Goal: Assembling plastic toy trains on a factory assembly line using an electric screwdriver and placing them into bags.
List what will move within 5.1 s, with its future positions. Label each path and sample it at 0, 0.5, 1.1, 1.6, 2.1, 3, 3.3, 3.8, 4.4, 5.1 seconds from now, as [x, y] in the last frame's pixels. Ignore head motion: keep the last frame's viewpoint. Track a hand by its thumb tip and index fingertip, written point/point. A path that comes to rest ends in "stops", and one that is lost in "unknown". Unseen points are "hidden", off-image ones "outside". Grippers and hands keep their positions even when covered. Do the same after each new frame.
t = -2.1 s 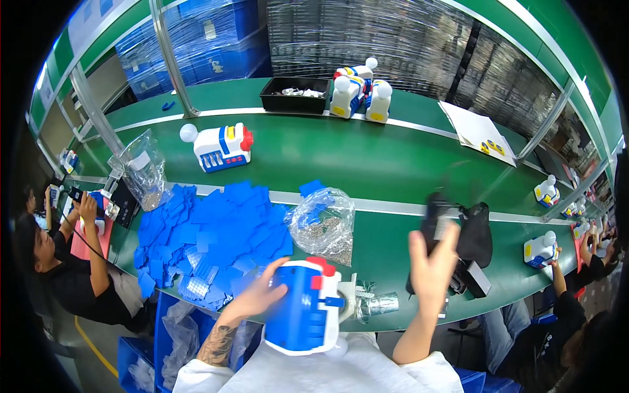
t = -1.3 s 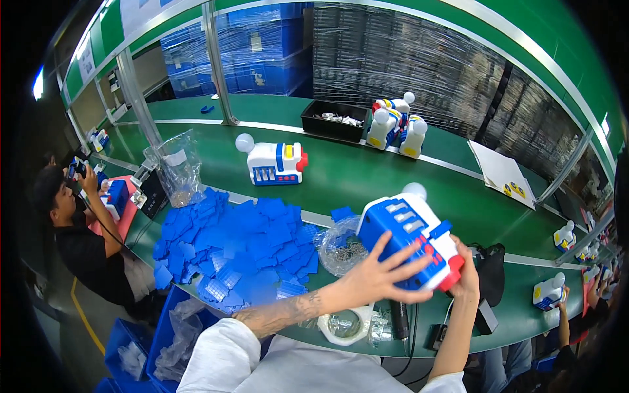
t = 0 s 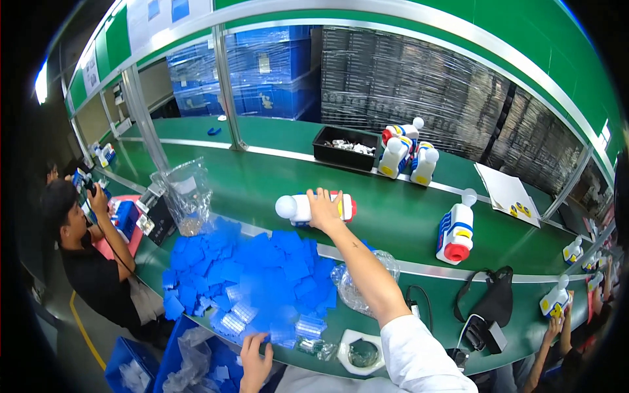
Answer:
white and blue toy train: [320, 208] [343, 319] [367, 368] [376, 367] [378, 362] [376, 366] [368, 367] stops
black electric screwdriver: [414, 310] [414, 310] [414, 310] [414, 310] [414, 310] [414, 310] [414, 310] [414, 310] [448, 328] [465, 337]
blue plastic battery cover: hidden hidden hidden hidden [266, 242] [370, 362] [364, 361] stops
left hand: [269, 348]/[266, 337] [315, 326]/[315, 312] [363, 354]/[357, 323] [278, 260]/[278, 246] [270, 251]/[270, 245] [359, 359]/[369, 348] [356, 361]/[355, 323] [349, 290]/[355, 284] [354, 282]/[354, 278] [355, 304]/[357, 301]
right hand: [313, 222]/[311, 192] [369, 339]/[378, 331] [395, 351]/[388, 336] [380, 347]/[384, 326] [385, 336]/[382, 324] unknown

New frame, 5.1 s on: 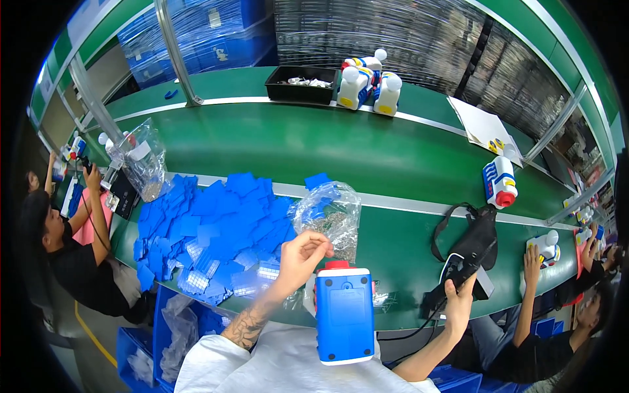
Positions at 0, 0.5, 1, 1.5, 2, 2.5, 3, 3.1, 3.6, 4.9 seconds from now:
black electric screwdriver: [452, 282] [478, 285] [450, 308] [447, 309] [448, 309] [439, 302] [431, 282] [440, 286] [444, 300] [400, 260]
left hand: [325, 246]/[327, 241] [328, 269]/[330, 263] [331, 286]/[331, 280] [341, 295]/[346, 288] [338, 291]/[342, 285] [337, 292]/[344, 285] [337, 291]/[342, 282] [342, 294]/[346, 285] [340, 283]/[339, 277] [344, 296]/[344, 270]
right hand: [448, 285]/[471, 263] [514, 280]/[508, 254] [499, 339]/[505, 274] [496, 338]/[498, 270] [492, 346]/[491, 274] [464, 334]/[475, 265] [441, 300]/[453, 238] [456, 303]/[463, 240] [475, 330]/[477, 266] [356, 274]/[393, 228]

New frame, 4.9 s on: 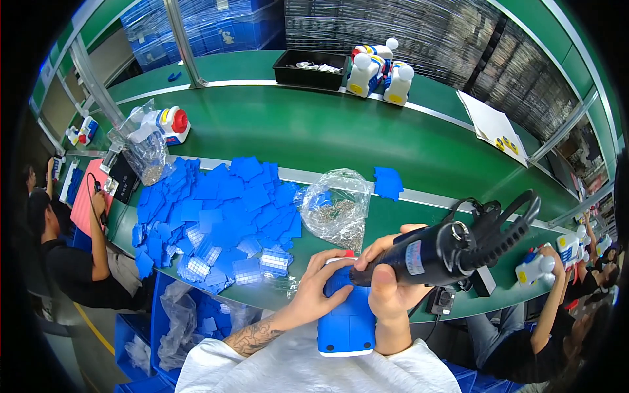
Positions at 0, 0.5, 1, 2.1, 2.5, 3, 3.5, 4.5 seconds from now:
white and blue toy train: [346, 308] [349, 307] [346, 311] [501, 216] [449, 144] [455, 148] stops
black electric screwdriver: [418, 258] [418, 266] [425, 283] [391, 264] stops
small bunch of blue plastic covers: [388, 183] [388, 183] [388, 183] [388, 183] [388, 183] [454, 191] [442, 194] [420, 231]
left hand: [350, 289]/[352, 263] [351, 287]/[351, 258] [345, 286]/[345, 255] [380, 240]/[415, 255] [337, 242]/[356, 210] [280, 263]/[282, 238] [283, 274]/[284, 256] [283, 283]/[281, 272]
right hand: [373, 272]/[409, 224] [366, 272]/[398, 236] [377, 297]/[413, 240] [454, 198]/[437, 187] [396, 152]/[415, 139] [424, 190]/[444, 180] [424, 200]/[446, 190] [423, 232]/[445, 219]

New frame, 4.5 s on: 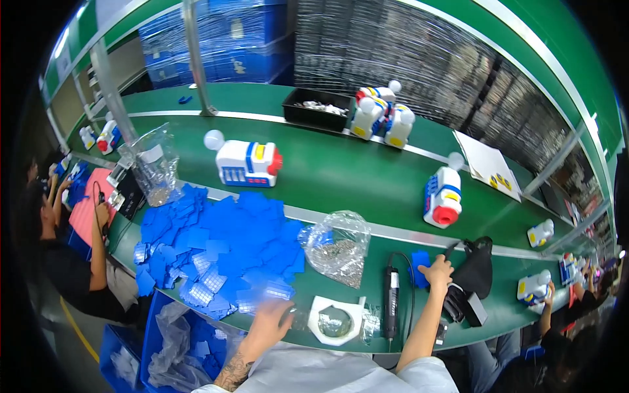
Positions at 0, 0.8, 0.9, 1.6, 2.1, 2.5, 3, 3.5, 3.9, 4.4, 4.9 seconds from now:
white and blue toy train: [248, 163] [262, 169] [260, 170] [320, 315] [336, 327] stops
black electric screwdriver: [390, 303] [390, 303] [390, 303] [390, 303] [390, 303] [390, 303] [390, 303] [390, 303] [390, 303] [390, 303] [376, 297]
blue plastic battery cover: hidden hidden hidden hidden hidden [417, 258] [343, 303] [335, 306] [337, 306] [338, 309] [342, 316]
left hand: [290, 315]/[290, 304] [297, 326]/[297, 320] [298, 327]/[297, 319] [278, 281]/[288, 267] [322, 305]/[315, 277] [319, 304]/[311, 275] [320, 298]/[317, 276] [315, 297]/[317, 279] [318, 295]/[318, 281] [327, 302]/[323, 276] [330, 301]/[330, 277]
right hand: [421, 270]/[442, 257] [265, 181]/[263, 151] [265, 182]/[263, 153] [336, 334]/[347, 327] [395, 289]/[396, 281] [407, 264]/[415, 254] [349, 308]/[352, 291] [345, 317]/[347, 302] [347, 318]/[348, 300] [343, 322]/[340, 307] [374, 288]/[387, 281]

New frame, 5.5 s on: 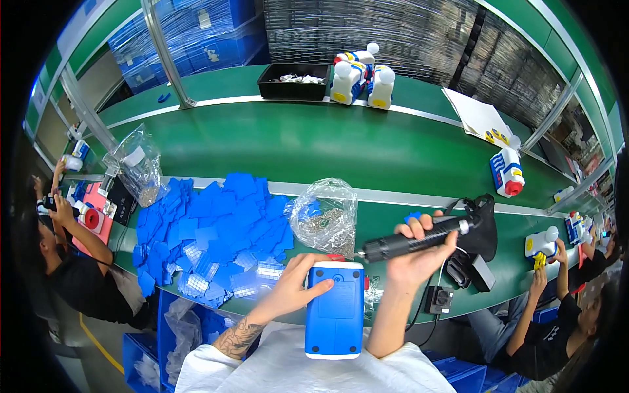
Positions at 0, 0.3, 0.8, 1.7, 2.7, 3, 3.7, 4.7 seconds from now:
white and blue toy train: [334, 309] [328, 309] [333, 309] [333, 309] [341, 310] [340, 310] [321, 320] [301, 306]
black electric screwdriver: [415, 239] [414, 235] [426, 239] [448, 280] [430, 282] [408, 267] [336, 241] [373, 269]
left hand: [331, 284]/[329, 260] [345, 283]/[340, 261] [322, 233]/[324, 226] [320, 236]/[323, 241] [338, 289]/[343, 279] [338, 292]/[343, 275] [321, 286]/[310, 259] [287, 303]/[269, 263]
right hand: [455, 231]/[442, 213] [455, 235]/[442, 212] [465, 242]/[455, 214] [487, 305]/[487, 251] [422, 301]/[428, 241] [371, 280]/[391, 230] [313, 255]/[348, 218] [367, 266]/[385, 256]

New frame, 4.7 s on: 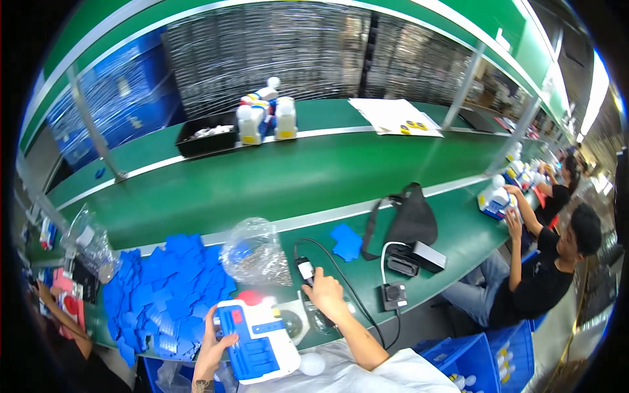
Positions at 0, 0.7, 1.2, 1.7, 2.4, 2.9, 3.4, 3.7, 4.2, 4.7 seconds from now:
white and blue toy train: [255, 339] [295, 187] [318, 163] stops
white and blue toy train with yellow trim: [449, 384] [449, 384] [449, 384] [449, 384] [440, 389] [448, 384] [449, 357] [336, 351] [302, 337] [294, 342]
left hand: [236, 338]/[213, 307] [281, 270]/[296, 237] [286, 318]/[290, 296] [318, 339]/[320, 330] [327, 352]/[328, 344] [323, 355]/[329, 345] [385, 360]/[394, 348] [309, 343]/[316, 320] [293, 342]/[261, 302] [231, 341]/[216, 320]
right hand: [304, 286]/[318, 272] [308, 190]/[325, 171] [307, 210]/[318, 197] [432, 386]/[433, 386] [425, 389]/outside outside [412, 372]/[432, 362] [359, 347]/[382, 342] [328, 300]/[308, 289] [302, 314]/[292, 296]

